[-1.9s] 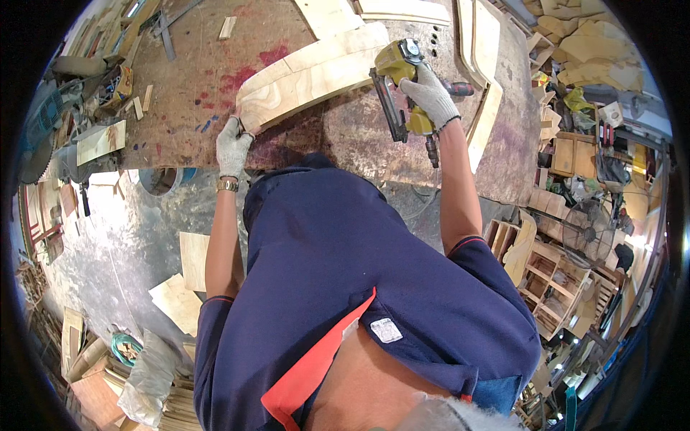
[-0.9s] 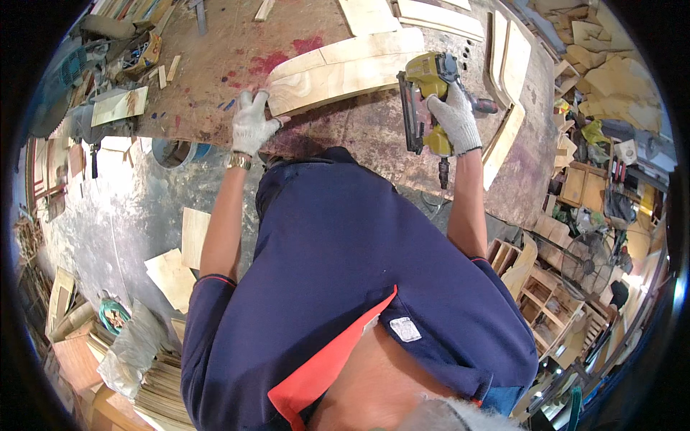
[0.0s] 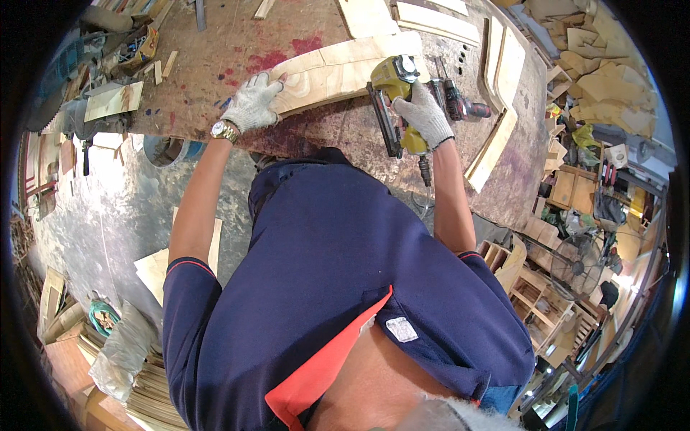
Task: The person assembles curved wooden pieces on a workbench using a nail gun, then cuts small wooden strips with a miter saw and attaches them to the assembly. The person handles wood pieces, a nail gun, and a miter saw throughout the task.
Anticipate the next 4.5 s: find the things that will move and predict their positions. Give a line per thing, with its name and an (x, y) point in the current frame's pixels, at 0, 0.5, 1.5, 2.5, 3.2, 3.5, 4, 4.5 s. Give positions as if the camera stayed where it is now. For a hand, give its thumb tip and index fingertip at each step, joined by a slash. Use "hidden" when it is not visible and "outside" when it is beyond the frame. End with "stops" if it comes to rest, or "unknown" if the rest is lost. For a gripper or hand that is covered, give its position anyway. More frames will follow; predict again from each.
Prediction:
yellow nail gun: (398, 103) (399, 103) (373, 110) (363, 118) (346, 121) (346, 120) (330, 122) (327, 124)
left hand: (275, 115)/(278, 85) (270, 117)/(279, 85) (271, 115)/(274, 92) (288, 117)/(294, 88) stops
right hand: (395, 101)/(397, 88) (398, 103)/(397, 88) (371, 111)/(376, 98) (362, 122)/(365, 104) (341, 127)/(348, 105) (340, 128)/(349, 105) (326, 132)/(331, 107) (325, 133)/(334, 105)

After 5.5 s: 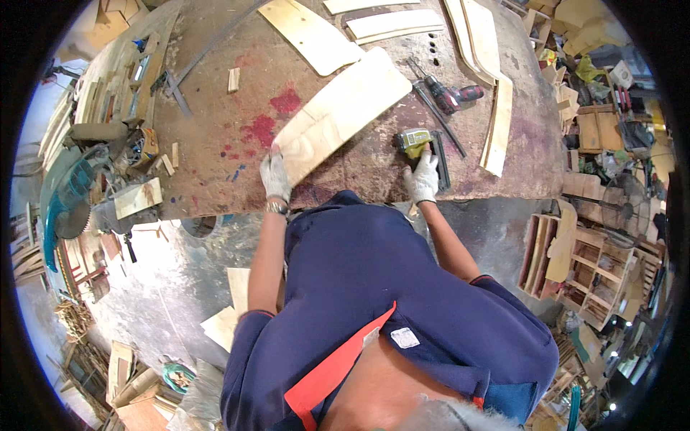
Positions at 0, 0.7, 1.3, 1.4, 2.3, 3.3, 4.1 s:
curved plywood assembly: (340, 111) (259, 104) (261, 83) stops
flat wooden board marked M: (138, 197) (138, 197) (138, 197) (138, 197) (159, 196) (282, 179) (274, 169)
left hand: (272, 147)/(285, 152) (276, 170)/(283, 171) (304, 154)/(282, 138) (302, 154)/(283, 140) (177, 192)/(176, 190) (292, 192)/(286, 176) (272, 173)/(264, 172)
right hand: (409, 169)/(430, 144) (406, 166)/(429, 149) (416, 150)/(442, 142) (448, 95)/(462, 79) unknown

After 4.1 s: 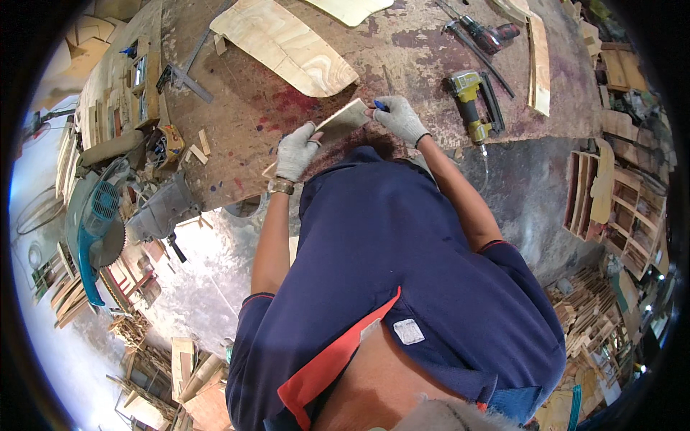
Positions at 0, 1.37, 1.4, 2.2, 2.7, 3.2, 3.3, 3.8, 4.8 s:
flat wooden board marked M: (321, 131) (325, 154) (325, 155) (308, 135) (318, 113) (319, 110) (319, 110) (319, 113) (310, 122)
blue pen: (379, 106) (378, 127) (379, 127) (436, 94) (374, 77) (371, 79) (372, 79) (370, 81) (354, 125)
left hand: (319, 136)/(310, 137) (323, 150)/(307, 159) (324, 150)/(307, 159) (312, 136)/(299, 139) (322, 114)/(311, 115) (320, 115)/(311, 115) (321, 115)/(311, 115) (320, 115)/(312, 114) (341, 112)/(345, 117)
right hand: (371, 113)/(380, 116) (379, 135)/(380, 131) (380, 136)/(379, 131) (415, 80)/(413, 72) (367, 83)/(370, 84) (366, 88)/(370, 89) (367, 88)/(370, 89) (366, 89)/(367, 87) (357, 122)/(357, 130)

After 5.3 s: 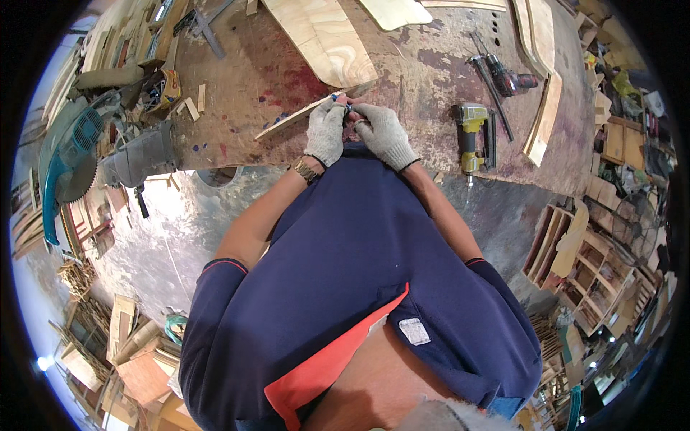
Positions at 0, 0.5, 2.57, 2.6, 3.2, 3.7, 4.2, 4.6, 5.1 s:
flat wooden board marked M: (313, 110) (319, 108) (321, 113) (321, 113) (316, 121) (307, 124) stops
blue pen: (345, 106) (373, 107) (361, 101) (361, 101) (371, 110) (347, 115) (324, 112) (328, 110) (294, 118)
left hand: (334, 91)/(343, 99) (345, 95)/(326, 85) (343, 100)/(333, 99) (343, 101)/(333, 99) (338, 107)/(327, 105) (299, 97)/(307, 101) (299, 96)/(309, 99) (313, 90)/(325, 93) (280, 102)/(295, 96)
right hand: (353, 120)/(354, 114) (375, 115)/(376, 108) (363, 110)/(364, 104) (363, 110)/(364, 105) (371, 116)/(373, 114) (358, 123)/(355, 117) (340, 122)/(342, 116) (336, 112)/(338, 118) (313, 117)/(311, 123)

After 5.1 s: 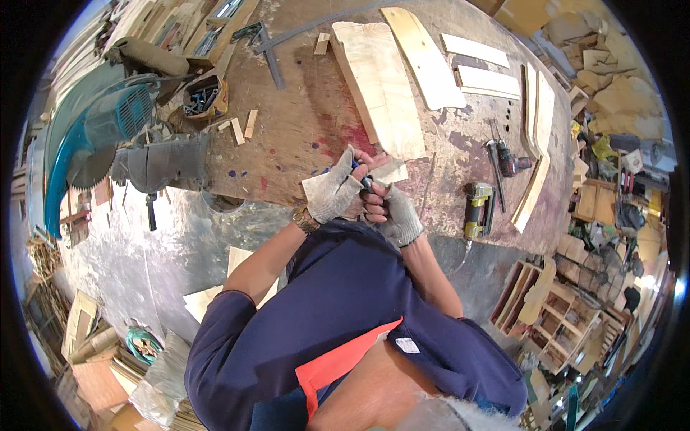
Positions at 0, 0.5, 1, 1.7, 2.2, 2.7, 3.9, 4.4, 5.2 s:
flat wooden board marked M: (354, 181) (359, 178) (291, 194) (178, 190) (184, 152) (188, 152) (188, 152) (188, 152) (178, 158)
blue pen: (363, 179) (439, 197) outside hidden hidden hidden hidden hidden hidden
teal miter saw: (92, 138) (92, 138) (92, 138) (92, 138) (92, 138) (74, 146) (74, 169) (74, 169) (108, 168)
left hand: (362, 165)/(369, 160) (340, 191)/(342, 169) (272, 203)/(271, 204) (187, 203)/(188, 195) (163, 173)/(162, 168) (179, 113)/(177, 108) (157, 155)/(154, 147) (159, 179)/(155, 169) (165, 164)/(164, 156)
right hand: (377, 182)/(374, 186) (429, 219)/(435, 204) outside (357, 367)/(364, 353) (215, 284)/(234, 260) (60, 155)/(76, 148) (195, 209)/(199, 206) (168, 239)/(181, 220) (119, 185)/(132, 162)

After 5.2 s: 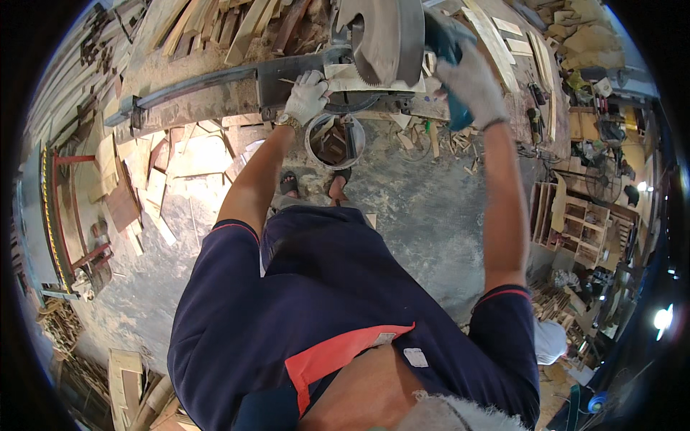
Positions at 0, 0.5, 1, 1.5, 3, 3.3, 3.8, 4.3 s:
flat wooden board marked M: (370, 82) (345, 78) (341, 78) (338, 77) (347, 76) (402, 78) (365, 79) (366, 84)
teal miter saw: (401, 45) (393, 62) (392, 66) (391, 71) (392, 59) (416, 20) (409, 6) (409, 6)
small cut wooden strip: hidden hidden hidden hidden (334, 79) (327, 81) (295, 95) (301, 102)
left hand: (329, 94)/(325, 87) (332, 95)/(328, 88) (332, 99)/(328, 90) (332, 101)/(328, 91) (325, 100)/(323, 90) (329, 96)/(319, 80) (291, 110)/(283, 102) (300, 115)/(294, 107)
right hand: (438, 64)/(444, 52) (414, 112)/(422, 107) (413, 120)/(420, 112) (409, 122)/(418, 119) (414, 108)/(424, 96) (458, 12)/(449, 16) (406, 84)/(408, 86) (409, 91)/(408, 92)

